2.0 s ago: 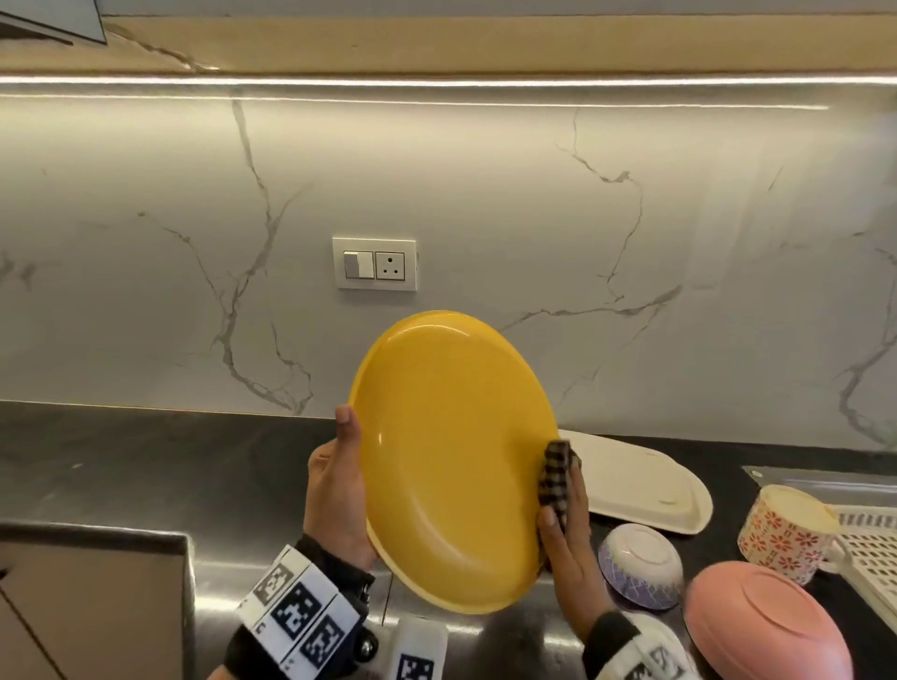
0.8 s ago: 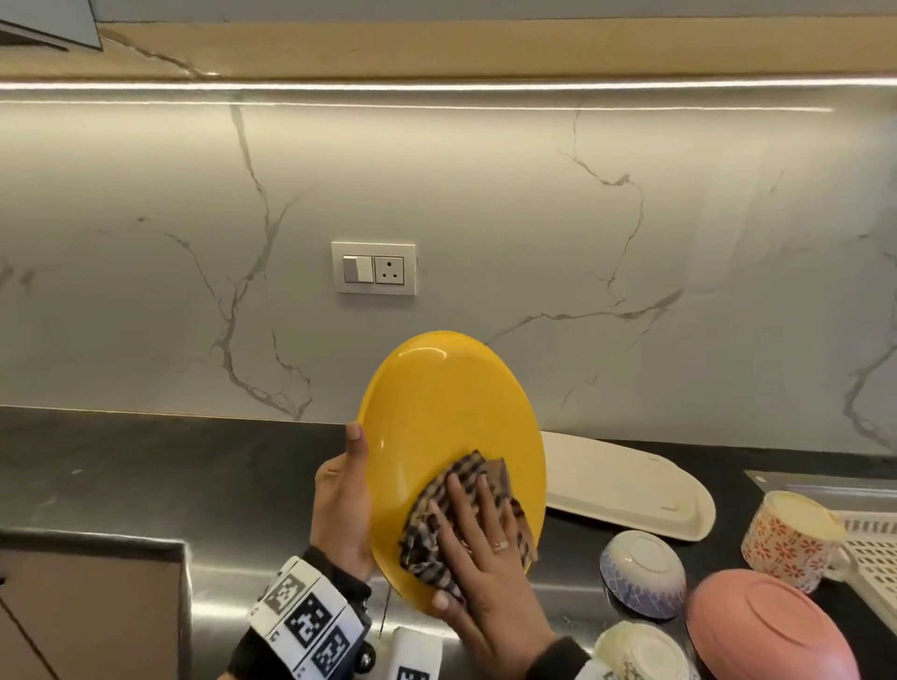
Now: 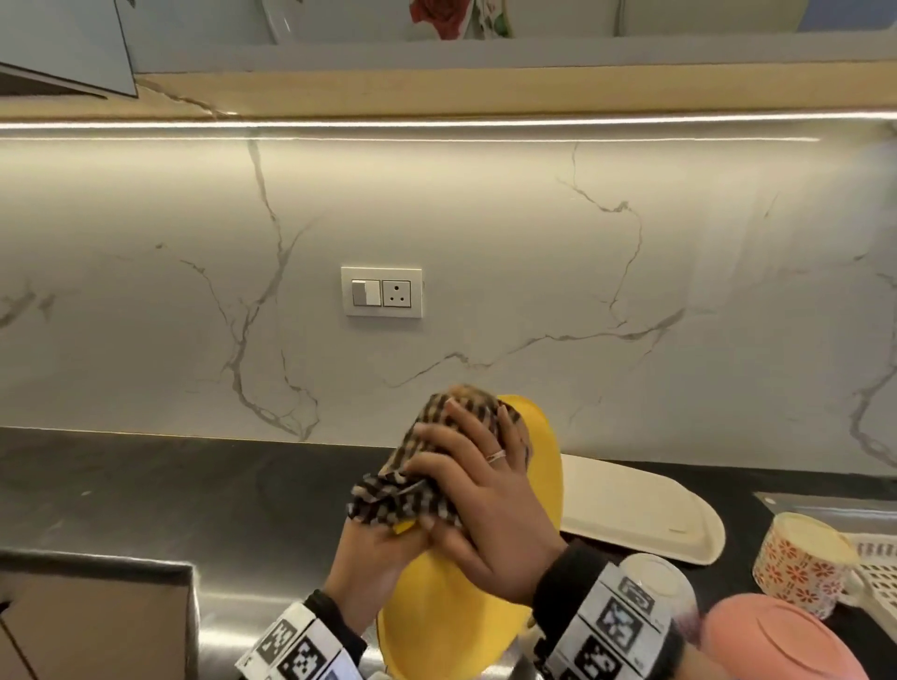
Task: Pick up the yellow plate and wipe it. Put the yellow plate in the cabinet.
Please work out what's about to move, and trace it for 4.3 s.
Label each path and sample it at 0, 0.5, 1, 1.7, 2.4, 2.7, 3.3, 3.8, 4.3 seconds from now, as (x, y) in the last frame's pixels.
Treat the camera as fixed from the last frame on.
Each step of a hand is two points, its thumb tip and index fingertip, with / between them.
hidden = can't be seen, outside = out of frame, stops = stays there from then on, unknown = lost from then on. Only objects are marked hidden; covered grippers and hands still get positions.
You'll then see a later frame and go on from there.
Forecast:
yellow round plate: (469, 547) (468, 541) (481, 491) (503, 503) (480, 467) (474, 416) (451, 469) (486, 487) (519, 220)
checkered cloth: (435, 456) (538, 420) (586, 405) (590, 402) (586, 505) (469, 587) (506, 659) outside hidden
left hand: (456, 545)/(448, 524) (448, 541)/(430, 541) (435, 525)/(433, 481) (462, 529)/(465, 492) (390, 507)/(401, 472) (403, 453)/(411, 436) (408, 507)/(426, 493) (484, 602)/(506, 586) (428, 372)/(470, 340)
right hand: (424, 508)/(408, 464) (546, 391)/(513, 399) (593, 370)/(555, 366) (600, 373)/(568, 380) (599, 430)/(555, 430) (512, 497)/(449, 508) (502, 589)/(516, 608) (589, 482)/(571, 471) (645, 281)/(629, 236)

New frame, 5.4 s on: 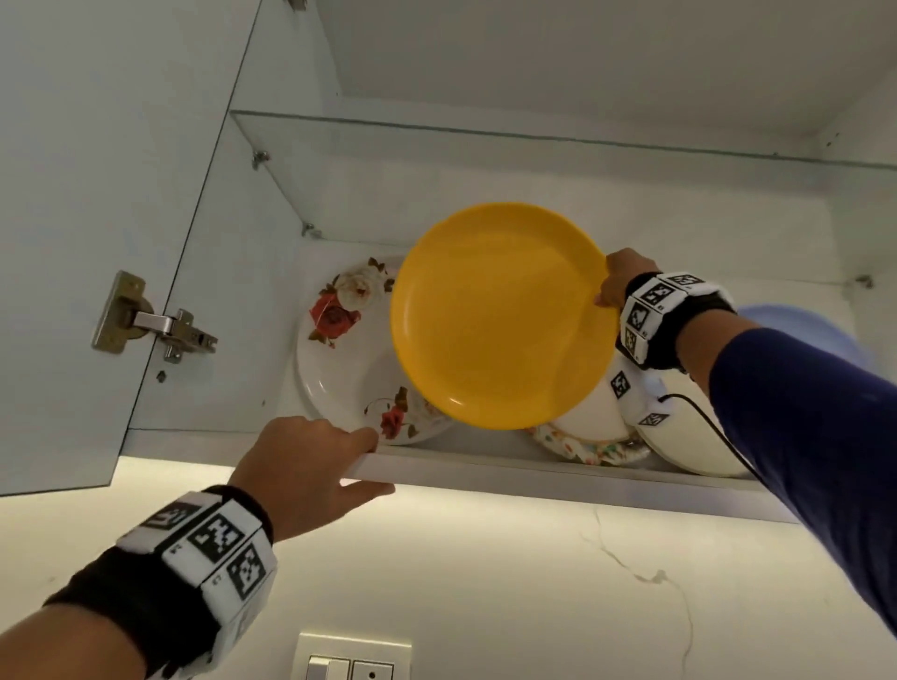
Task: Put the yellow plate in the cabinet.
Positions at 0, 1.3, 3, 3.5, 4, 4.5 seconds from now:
yellow round plate: (505, 315) (492, 367) (486, 366) (507, 359) stops
small beige speckled plate: (708, 421) (708, 421) (708, 421) (733, 447) (764, 479) (736, 395)
right hand: (595, 297)/(604, 284) (561, 346)/(587, 338) (570, 341)/(597, 331) (803, 374)/(799, 376) outside (791, 318)/(768, 309)

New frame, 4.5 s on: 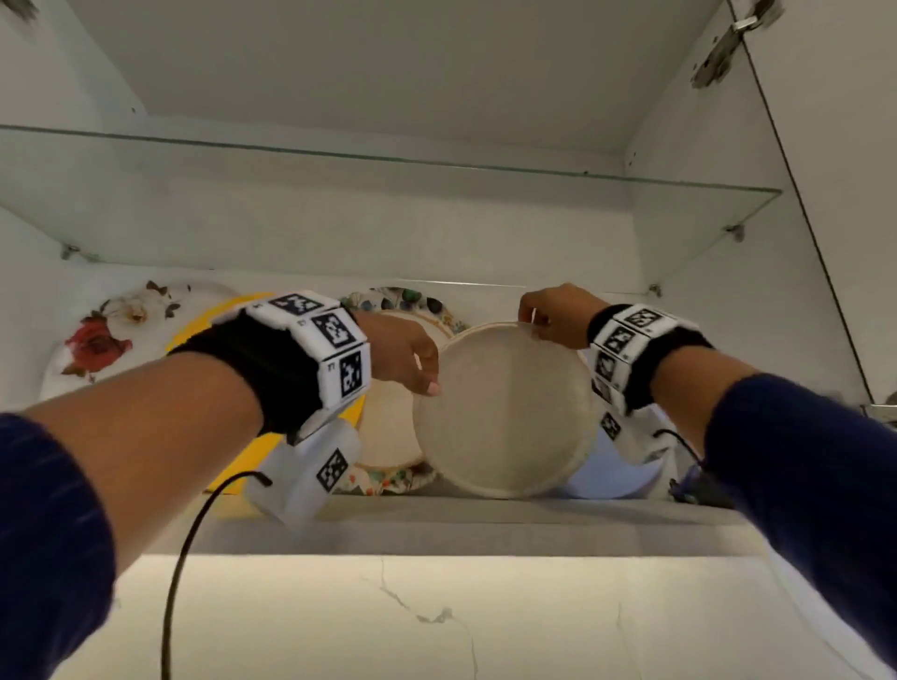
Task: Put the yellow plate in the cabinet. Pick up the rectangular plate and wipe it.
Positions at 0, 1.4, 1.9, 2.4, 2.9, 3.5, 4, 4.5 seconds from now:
small beige speckled plate: (506, 409) (496, 420) (484, 418) (480, 421) (482, 423) (480, 431) (480, 431) hidden
left hand: (441, 380)/(435, 371) (419, 423)/(426, 405) (412, 418)/(412, 378) (420, 421)/(421, 382) (417, 421)/(420, 390) (442, 357)/(442, 335) outside unknown
right hand: (533, 327)/(520, 319) (548, 416)/(514, 348) (549, 423)/(516, 352) (541, 414)/(518, 343) (521, 401)/(524, 334) (547, 354)/(558, 307) outside/(593, 568) unknown

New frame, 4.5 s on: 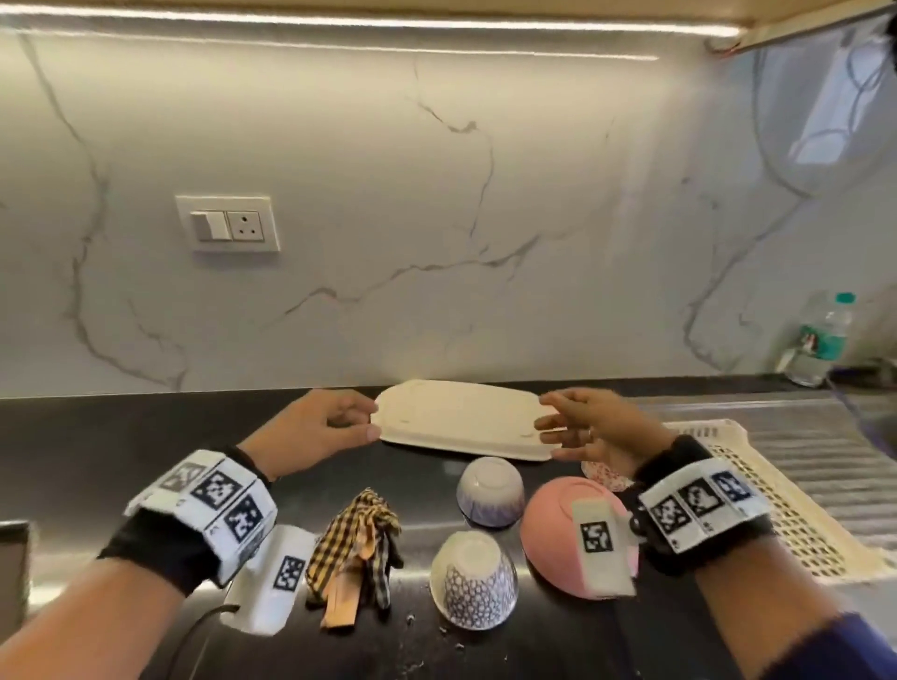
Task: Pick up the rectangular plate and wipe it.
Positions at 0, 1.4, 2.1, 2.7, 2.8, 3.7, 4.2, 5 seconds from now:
checkered cloth: (355, 554) (355, 554) (355, 554) (366, 548) (372, 547) (216, 528) (255, 525) (342, 492)
rectangular plate with leaf pattern and white underside: (465, 418) (453, 339) (251, 457) (187, 460) (185, 461) (192, 466) (200, 467) (191, 452)
left hand: (384, 432)/(387, 413) (361, 388)/(363, 374) (149, 467)/(221, 462) (36, 487)/(104, 460) (39, 487)/(99, 463) (64, 488)/(134, 475) (45, 477)/(133, 462) outside/(50, 446)
right hand: (545, 396)/(535, 406) (500, 335)/(507, 318) (280, 535)/(270, 540) (307, 575)/(327, 512) (306, 583)/(328, 518) (144, 546)/(126, 514) (210, 545)/(191, 528) (311, 506)/(294, 492)

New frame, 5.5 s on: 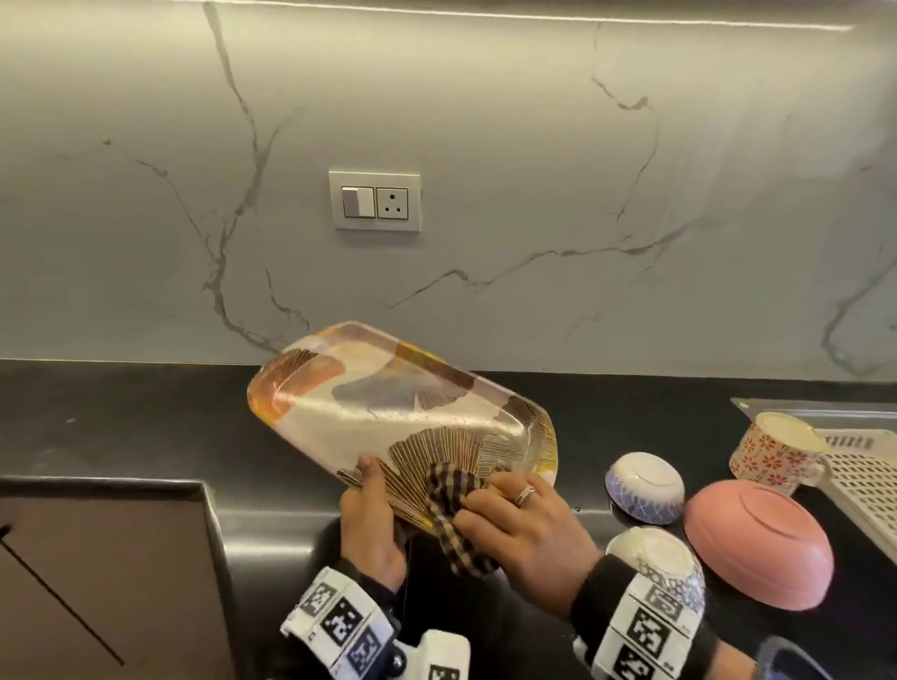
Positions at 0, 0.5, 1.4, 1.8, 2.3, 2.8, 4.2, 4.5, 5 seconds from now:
checkered cloth: (460, 512) (494, 495) (465, 475) (551, 469) (475, 467) (375, 449) (482, 396) (370, 414) (546, 447)
rectangular plate with leaf pattern and white underside: (406, 425) (420, 436) (472, 421) (424, 428) (467, 444) (501, 429) (453, 409) (462, 419) (423, 393)
left hand: (371, 448)/(396, 449) (339, 393)/(396, 413) (387, 447)/(394, 432) (278, 455)/(308, 436) (301, 453)/(351, 425) (336, 452)/(398, 421) (343, 444)/(376, 409) (315, 441)/(362, 401) (257, 426)/(304, 380)
right hand: (471, 518)/(455, 513) (504, 492)/(494, 489) (468, 486)/(458, 469) (559, 485)/(543, 468) (479, 521)/(453, 456) (393, 500)/(359, 446) (442, 426)/(484, 376) (354, 469)/(346, 409) (546, 475)/(543, 453)

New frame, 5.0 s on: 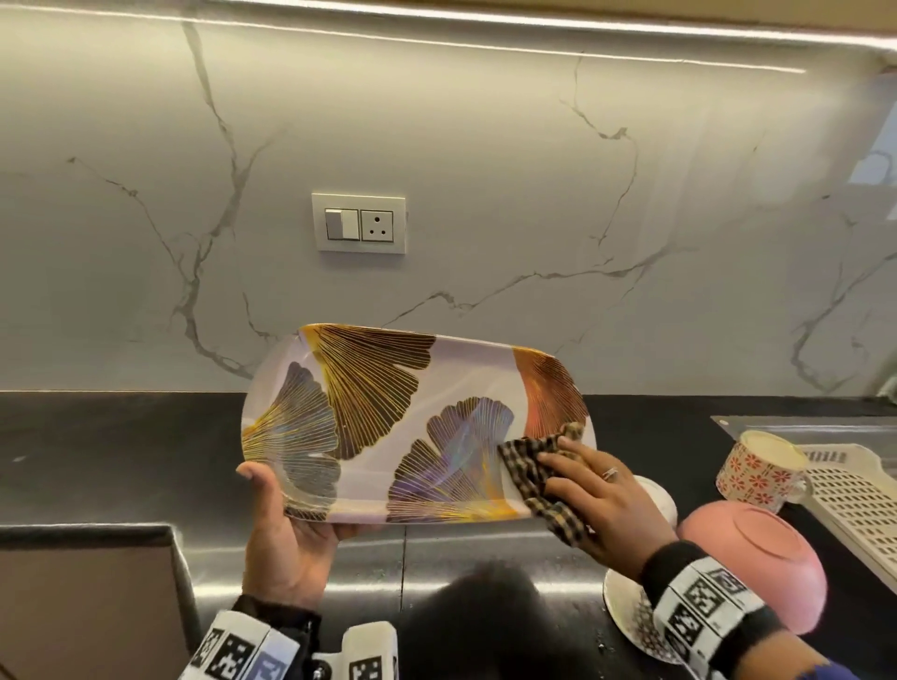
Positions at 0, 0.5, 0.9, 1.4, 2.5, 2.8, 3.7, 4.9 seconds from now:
checkered cloth: (544, 477) (633, 456) (572, 503) (623, 495) (624, 377) (598, 423) (677, 376) (605, 355)
rectangular plate with leaf pattern and white underside: (418, 425) (495, 385) (512, 383) (479, 430) (534, 471) (539, 466) (543, 474) (539, 461)
left hand: (239, 468)/(291, 415) (379, 442)/(374, 433) (511, 487)/(491, 435) (372, 426)/(402, 403) (392, 439)/(442, 444) (412, 453)/(448, 434) (412, 450)/(451, 449) (378, 435)/(436, 446)
right hand: (546, 508)/(541, 483) (607, 425)/(602, 412) (569, 441)/(545, 452) (613, 466)/(599, 456) (612, 411)/(610, 349) (576, 461)/(589, 391) (653, 386)/(673, 334) (571, 347)/(552, 338)

